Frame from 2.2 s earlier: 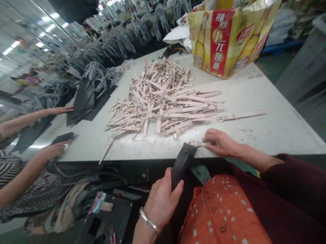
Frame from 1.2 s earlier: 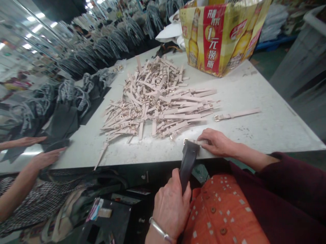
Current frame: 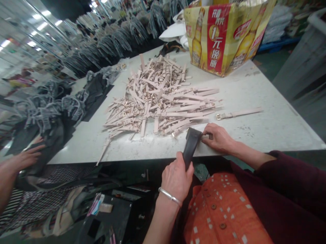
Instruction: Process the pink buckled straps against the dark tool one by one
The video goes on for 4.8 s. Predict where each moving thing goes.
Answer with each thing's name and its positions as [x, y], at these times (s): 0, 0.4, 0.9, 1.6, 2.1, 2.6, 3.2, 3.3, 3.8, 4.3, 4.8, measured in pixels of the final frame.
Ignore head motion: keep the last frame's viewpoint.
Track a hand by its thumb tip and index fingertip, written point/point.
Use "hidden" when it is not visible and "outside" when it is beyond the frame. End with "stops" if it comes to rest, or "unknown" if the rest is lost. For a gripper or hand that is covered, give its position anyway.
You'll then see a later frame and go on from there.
black electric trimmer: [190, 147] [182, 149] [180, 152] [179, 151] [163, 165] [163, 167] [166, 169] [168, 168] [182, 166] [175, 166] [178, 165]
pink buckled strap: [206, 136] [203, 139] [202, 141] [200, 139] [234, 113] [243, 111] stops
pink buckled strap: hidden hidden hidden hidden hidden [185, 128] [193, 135] [205, 141] [208, 142] [202, 143] [200, 144]
left hand: [190, 163]/[184, 162] [181, 165]/[176, 163] [181, 166]/[176, 166] [180, 165]/[175, 165] [164, 181]/[162, 177] [164, 185]/[162, 178] [165, 188]/[162, 180] [168, 187]/[165, 180] [180, 184]/[177, 175] [174, 185]/[170, 176] [178, 183]/[175, 174]
right hand: [204, 139]/[204, 138] [204, 141]/[202, 139] [205, 142]/[201, 140] [201, 144]/[197, 138] [233, 114]/[231, 110] [181, 128]/[179, 127] [201, 133]/[202, 137] [214, 135]/[212, 137] [203, 144]/[199, 142] [197, 143]/[190, 143] [200, 144]/[189, 140]

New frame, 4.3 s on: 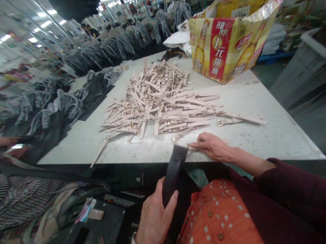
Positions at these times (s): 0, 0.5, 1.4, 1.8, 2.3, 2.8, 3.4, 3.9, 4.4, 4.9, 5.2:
black electric trimmer: [174, 171] [178, 170] [185, 159] [187, 163] [186, 161] [188, 158] [186, 163] [182, 155] [188, 152] [174, 163] [181, 169]
pink buckled strap: [203, 148] [201, 149] [207, 145] [208, 145] [208, 144] [208, 145] [208, 145] [204, 145] [207, 143] [201, 144] [205, 150]
left hand: [173, 191]/[169, 182] [177, 189]/[174, 179] [183, 175]/[180, 171] [185, 180]/[182, 176] [184, 179]/[180, 177] [188, 175]/[183, 171] [184, 181]/[181, 175] [182, 171]/[177, 168] [188, 168]/[182, 165] [173, 180]/[170, 174] [178, 188]/[175, 182]
right hand: [198, 148]/[191, 148] [200, 149]/[190, 144] [206, 149]/[194, 136] [205, 148]/[195, 134] [205, 148]/[202, 144] [205, 148]/[203, 147] [204, 148]/[201, 145] [204, 148]/[201, 144] [204, 147]/[202, 145] [207, 145]/[203, 143] [205, 152]/[202, 152]

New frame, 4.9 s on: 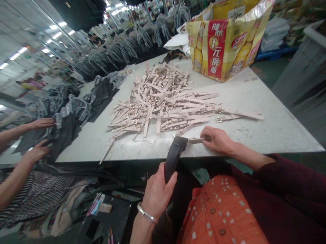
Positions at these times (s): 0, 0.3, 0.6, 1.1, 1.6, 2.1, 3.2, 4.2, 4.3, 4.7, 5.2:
black electric trimmer: [174, 157] [181, 163] [182, 159] [182, 157] [180, 162] [183, 168] [182, 155] [183, 162] [183, 159] [183, 154] [183, 159]
left hand: [174, 173]/[171, 168] [178, 180]/[176, 175] [181, 174]/[178, 173] [182, 173]/[179, 172] [179, 178]/[177, 176] [180, 186]/[179, 182] [182, 170]/[178, 170] [182, 179]/[180, 178] [183, 175]/[179, 175] [183, 170]/[179, 170] [183, 175]/[179, 174]
right hand: [206, 140]/[202, 139] [204, 147]/[202, 147] [203, 147]/[200, 146] [199, 148]/[201, 149] [199, 143]/[199, 144] [202, 148]/[198, 145] [201, 147]/[198, 143] [201, 146]/[200, 145] [201, 146]/[200, 145] [206, 147]/[199, 142] [205, 145]/[201, 143]

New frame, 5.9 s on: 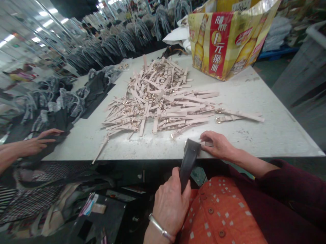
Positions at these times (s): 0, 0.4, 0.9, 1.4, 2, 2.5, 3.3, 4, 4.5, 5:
black electric trimmer: [188, 163] [181, 156] [160, 166] [165, 166] [174, 168] [180, 162] [181, 156] [180, 158] [180, 163] [178, 153]
pink buckled strap: [206, 144] [204, 143] [237, 114] [247, 112] stops
pink buckled strap: hidden hidden hidden [195, 121] [204, 144] [204, 145] [200, 145] stops
left hand: [186, 181]/[182, 177] [179, 171]/[177, 168] [159, 182]/[157, 177] [164, 183]/[162, 177] [172, 186]/[170, 178] [179, 177]/[176, 173] [180, 172]/[176, 171] [178, 174]/[175, 174] [178, 180]/[175, 179] [178, 169]/[173, 168]
right hand: [204, 147]/[202, 141] [205, 146]/[202, 140] [237, 116]/[233, 112] [193, 125]/[189, 125] [207, 149]/[201, 141] [203, 147]/[200, 146] [198, 146]/[198, 147] [199, 137]/[199, 137] [201, 147]/[201, 146] [201, 147]/[200, 146]

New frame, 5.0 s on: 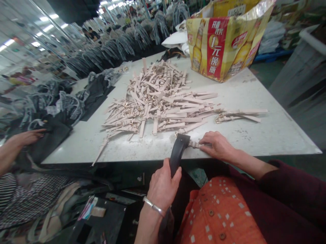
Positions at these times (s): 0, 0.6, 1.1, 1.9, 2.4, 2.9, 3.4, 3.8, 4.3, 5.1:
black electric trimmer: [178, 153] [180, 154] [191, 157] [176, 164] [182, 168] [181, 157] [191, 155] [182, 164] [181, 152] [175, 161]
pink buckled strap: [201, 145] [202, 146] [207, 142] [201, 146] [204, 147] [204, 146] [209, 143] [206, 143] [204, 145] [218, 129]
left hand: [178, 169]/[174, 169] [180, 171]/[175, 167] [189, 173]/[185, 170] [175, 182]/[172, 176] [178, 187]/[176, 183] [179, 174]/[175, 172] [187, 171]/[182, 170] [176, 181]/[173, 176] [179, 167]/[174, 167] [172, 179]/[170, 174]
right hand: [201, 147]/[200, 146] [201, 148]/[200, 145] [204, 150]/[203, 140] [205, 145]/[202, 147] [205, 149]/[201, 147] [206, 148]/[198, 136] [205, 147]/[198, 134] [206, 148]/[197, 136] [207, 148]/[198, 133] [218, 131]/[212, 124]

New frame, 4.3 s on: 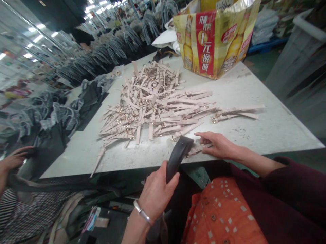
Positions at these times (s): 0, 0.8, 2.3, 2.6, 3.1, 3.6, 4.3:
black electric trimmer: [178, 157] [172, 168] [172, 167] [173, 168] [173, 168] [174, 172] [174, 162]
pink buckled strap: [201, 148] [215, 131] [235, 116] stops
pink buckled strap: [187, 129] [187, 129] [197, 145] [196, 147] [196, 147] [200, 145] [198, 148]
left hand: [176, 174]/[172, 174] [169, 187]/[168, 181] [171, 186]/[168, 184] [171, 186]/[168, 185] [171, 186]/[169, 184] [172, 191]/[171, 187] [175, 181]/[171, 179]
right hand: [205, 151]/[195, 135] [214, 131]/[208, 125] [199, 148]/[193, 148] [194, 151]/[190, 149] [191, 149]/[192, 151] [188, 144]/[189, 143] [198, 150]/[196, 149]

